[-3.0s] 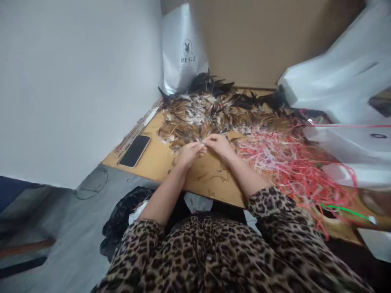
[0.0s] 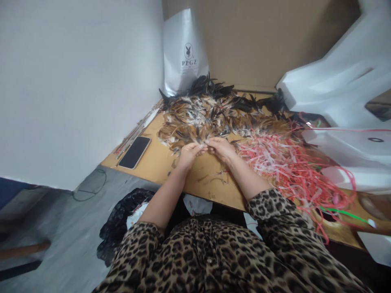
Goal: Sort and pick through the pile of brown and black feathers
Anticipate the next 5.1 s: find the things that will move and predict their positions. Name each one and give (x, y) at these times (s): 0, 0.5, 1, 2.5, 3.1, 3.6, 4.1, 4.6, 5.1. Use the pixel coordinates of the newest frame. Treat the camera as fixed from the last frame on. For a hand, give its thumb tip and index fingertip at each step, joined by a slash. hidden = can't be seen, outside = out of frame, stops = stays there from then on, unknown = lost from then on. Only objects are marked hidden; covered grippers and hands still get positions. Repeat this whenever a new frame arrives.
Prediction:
right hand: (205, 142)/(208, 144) (205, 142)/(206, 143) (211, 136)/(211, 139) (204, 140)/(204, 141) (207, 137)/(207, 139) (207, 135)/(208, 139) (205, 135)/(207, 136) (208, 138)/(209, 139) (206, 142)/(205, 141)

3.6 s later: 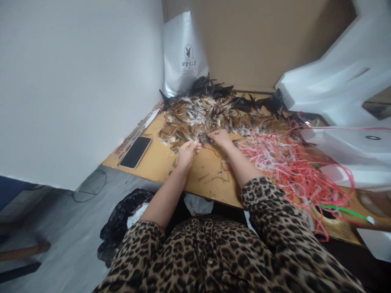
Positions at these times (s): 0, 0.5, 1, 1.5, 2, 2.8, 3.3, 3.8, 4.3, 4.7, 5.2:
small bunch of brown feathers: (195, 138) (194, 138) (200, 141) (200, 141) (201, 140) (192, 139) (194, 139) (199, 141) (198, 140) (201, 141) (202, 142)
left hand: (198, 141)/(198, 143) (198, 141)/(198, 142) (200, 144)/(202, 143) (199, 145)/(200, 143) (202, 145)/(204, 144) (196, 141)/(196, 141) (196, 141)/(196, 142) (203, 145)/(203, 146) (199, 143)/(199, 144) (202, 145)/(202, 145) (206, 147)/(205, 149)
right hand: (207, 135)/(208, 139) (206, 134)/(207, 136) (208, 137)/(210, 138) (206, 141)/(206, 140) (205, 141)/(208, 143) (206, 142)/(207, 143) (205, 147)/(204, 147) (208, 143)/(207, 143) (207, 139)/(206, 140) (206, 142)/(209, 144) (206, 142)/(208, 144)

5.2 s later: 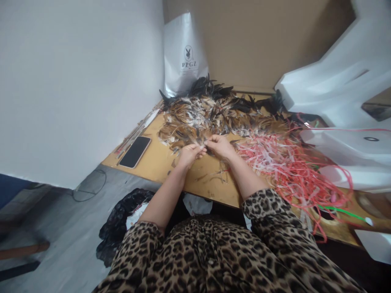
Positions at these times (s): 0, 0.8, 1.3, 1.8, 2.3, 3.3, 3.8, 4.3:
right hand: (204, 143)/(207, 144) (214, 154)/(215, 155) (212, 143)/(213, 145) (203, 145)/(204, 145) (203, 145)/(206, 146) (204, 144)/(208, 147) (205, 145)/(209, 148) (202, 150)/(202, 140)

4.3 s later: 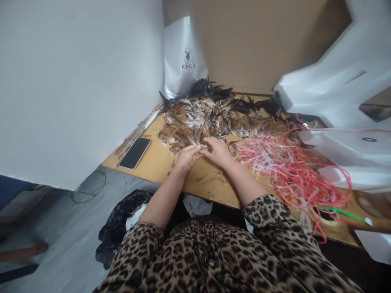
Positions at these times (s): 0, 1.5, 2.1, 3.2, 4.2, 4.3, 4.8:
small bunch of brown feathers: (199, 142) (190, 139) (200, 140) stops
left hand: (201, 147)/(204, 146) (190, 141)/(192, 140) (198, 144)/(200, 144) (197, 145)/(199, 144) (199, 145)/(200, 146) stops
right hand: (201, 151)/(202, 140) (200, 140)/(200, 140) (204, 137)/(208, 140) (204, 139)/(206, 142) (200, 143)/(204, 145) stops

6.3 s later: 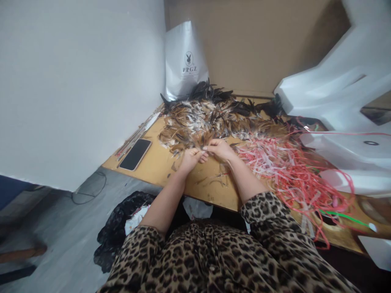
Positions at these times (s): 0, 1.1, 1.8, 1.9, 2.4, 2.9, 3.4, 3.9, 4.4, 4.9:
small bunch of brown feathers: (202, 145) (199, 145) (196, 142) (197, 142) (200, 143) (202, 146) (202, 146) (204, 148) (209, 157) (205, 151)
left hand: (206, 151)/(207, 155) (202, 149)/(206, 150) (198, 146)/(200, 146) (199, 146)/(200, 147) (200, 149)/(203, 149) (203, 153)/(205, 153) (205, 151)/(205, 154) (210, 160)/(208, 164) (219, 171)/(214, 175) (207, 153)/(207, 156)
right hand: (204, 148)/(208, 150) (202, 152)/(201, 143) (216, 154)/(216, 155) (215, 153)/(215, 156) (216, 148)/(217, 148) (214, 148)/(211, 148) (214, 147)/(212, 149) (206, 155)/(207, 158) (215, 162)/(214, 163) (209, 156)/(208, 157)

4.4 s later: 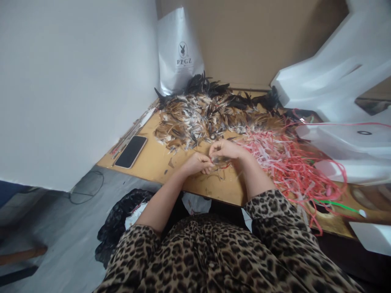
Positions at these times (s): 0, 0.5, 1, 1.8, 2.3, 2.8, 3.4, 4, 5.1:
small bunch of brown feathers: (206, 151) (201, 146) (201, 146) (204, 145) (205, 146) (204, 147) (204, 148) (207, 148) (201, 145)
left hand: (216, 165)/(211, 169) (204, 148)/(204, 151) (203, 151)/(205, 153) (206, 149)/(206, 151) (206, 151)/(207, 150) (207, 152)/(209, 152) (203, 150)/(205, 152) (207, 154)/(209, 154) (205, 153)/(203, 154)
right hand: (211, 157)/(210, 158) (206, 151)/(204, 152) (205, 153)/(206, 158) (208, 147)/(209, 147) (206, 147)/(208, 149) (206, 147)/(207, 148) (206, 150)/(206, 151) (208, 151)/(208, 153) (206, 145)/(207, 147)

